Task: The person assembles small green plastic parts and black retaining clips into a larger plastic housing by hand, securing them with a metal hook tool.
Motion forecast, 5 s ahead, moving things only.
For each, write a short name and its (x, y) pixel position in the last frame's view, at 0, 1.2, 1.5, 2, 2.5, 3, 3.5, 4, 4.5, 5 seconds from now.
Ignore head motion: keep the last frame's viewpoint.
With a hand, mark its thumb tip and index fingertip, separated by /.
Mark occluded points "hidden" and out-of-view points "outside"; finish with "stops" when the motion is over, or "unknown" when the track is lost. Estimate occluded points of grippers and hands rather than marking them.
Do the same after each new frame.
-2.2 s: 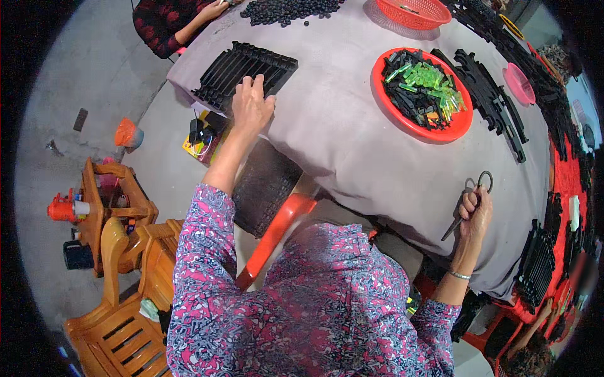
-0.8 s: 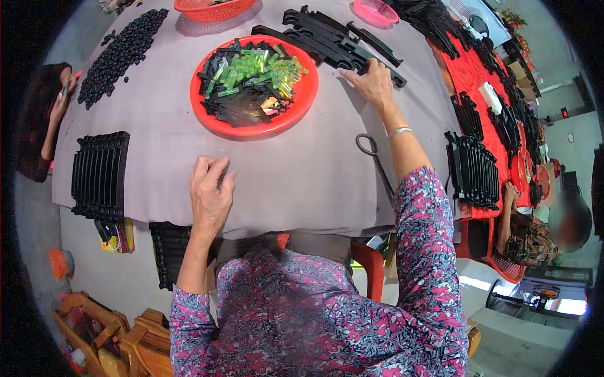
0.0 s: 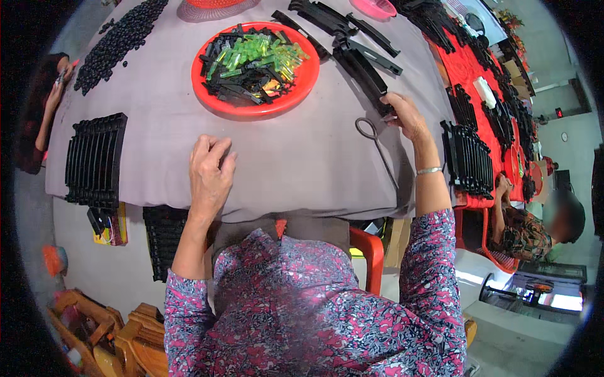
long black plastic housing: (360, 80) (289, 178) (287, 175) (277, 170) (287, 168) (292, 185) (292, 185) (294, 184) (288, 184) (283, 184)
long black plastic housing: (370, 72) (365, 103) stops
small translucent green plastic part: hidden hidden hidden hidden hidden hidden hidden (325, 131) (294, 180) (286, 178)
left hand: (231, 156)/(227, 143) (259, 182)/(256, 161) (262, 182)/(258, 164) (257, 177)/(248, 145) (302, 219)/(285, 163) (272, 200)/(290, 175) (268, 192)/(280, 173) (269, 189)/(277, 170) (273, 190)/(277, 169) (279, 190)/(280, 170)
right hand: (384, 94)/(382, 102) (332, 179)/(340, 172) (340, 153)/(349, 151) (301, 187)/(304, 168) (293, 186)/(304, 179) (298, 75)/(301, 71) (290, 73)/(302, 70) (328, 137)/(331, 134) (309, 182)/(311, 172) (300, 183)/(302, 177)

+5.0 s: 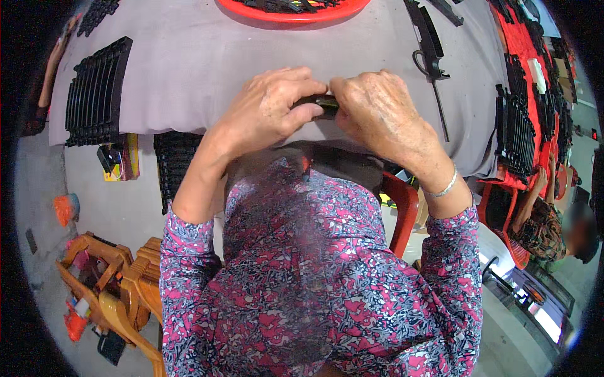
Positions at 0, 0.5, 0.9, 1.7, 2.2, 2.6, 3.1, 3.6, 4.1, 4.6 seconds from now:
metal hook tool with loop handle: (434, 90) (434, 90) (434, 90) (434, 90) (434, 90) (434, 90) (434, 90) (437, 91) (427, 91) (431, 78)
long black plastic housing: (326, 104) (325, 108) (334, 107) (328, 107) (323, 114) (323, 108) (325, 105) (340, 109) stops
left hand: (315, 114)/(317, 90) (316, 102)/(322, 89) (314, 102)/(318, 92) (313, 107)/(321, 94) (309, 108)/(318, 97) (307, 103)/(316, 89) (311, 98)/(312, 85) (310, 118)/(314, 85) (312, 118)/(321, 93) (315, 116)/(323, 93)
right hand: (341, 109)/(344, 102) (345, 105)/(347, 99) (372, 100)/(375, 98) (337, 103)/(337, 94) (335, 113)/(328, 96) (333, 105)/(327, 90) (338, 103)/(332, 85) (431, 91)/(441, 89) (425, 91)/(429, 87) (433, 84)/(427, 81)

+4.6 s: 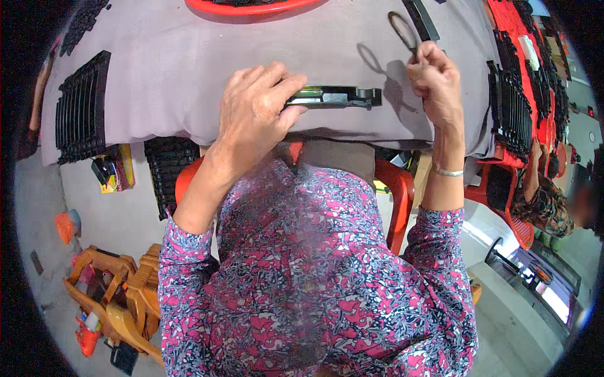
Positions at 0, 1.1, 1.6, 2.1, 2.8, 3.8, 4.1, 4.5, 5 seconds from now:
metal hook tool with loop handle: (416, 57) (375, 55) (361, 69) (346, 66) (393, 67) (404, 50) (396, 60) (377, 57) (377, 57)
long black plastic housing: (323, 96) (311, 98) (309, 98) (306, 99) (314, 95) (321, 95) stops
long black plastic housing: (420, 16) (420, 16) (420, 16) (420, 16) (420, 16) (420, 16) (420, 16) (419, 4) outside
left hand: (297, 106)/(303, 82) (300, 109)/(301, 86) (299, 107)/(303, 77) (298, 105)/(303, 55) (301, 110)/(302, 79) (302, 108)/(302, 81) (293, 110)/(291, 79) (275, 110)/(273, 83) (278, 110)/(279, 83)
right hand: (420, 63)/(414, 61) (401, 19)/(384, 65) (389, 36)/(371, 70) (363, 29)/(350, 76) (422, 38)/(398, 71) (452, 7)/(416, 35) (380, 28)/(380, 46) (395, 27)/(397, 30) outside

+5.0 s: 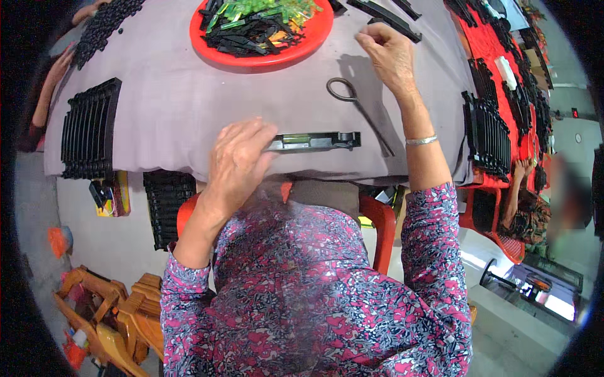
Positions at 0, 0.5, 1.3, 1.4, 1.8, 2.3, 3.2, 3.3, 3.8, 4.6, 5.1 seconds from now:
long black plastic housing: (307, 142) (300, 143) (301, 144) (293, 144) (293, 144) (293, 144) (295, 144) (296, 144) (291, 144) stops
long black plastic housing: (382, 30) (393, 57) stops
small black retaining clip: hidden hidden hidden (292, 37) (280, 109) (294, 118) (299, 138) stops
left hand: (270, 153)/(271, 130) (275, 155)/(276, 131) (276, 156)/(276, 127) (270, 147)/(266, 118) (276, 113)/(275, 100) (283, 118)/(281, 109) (283, 154)/(282, 131) (284, 154)/(282, 131) (283, 156)/(282, 132) (280, 157)/(280, 146) (276, 156)/(279, 150)
right hand: (357, 34)/(362, 34) (282, 30)/(288, 24) (292, 27)/(290, 22) (294, 38)/(287, 34) (284, 115)/(284, 111) (301, 115)/(308, 123) (314, 130)/(325, 142) (314, 129)/(326, 142) (315, 129)/(327, 138) stops

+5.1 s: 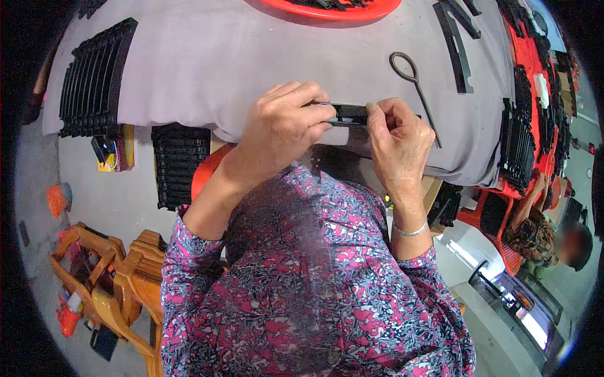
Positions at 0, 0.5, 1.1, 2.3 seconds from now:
long black plastic housing: (347, 117) (353, 116) (354, 115) (363, 115)
small black retaining clip: (351, 111) (352, 112) (350, 113) (366, 111)
left hand: (321, 123)/(327, 117) (314, 131)/(338, 115) (319, 129)/(338, 113) (341, 125)/(347, 101)

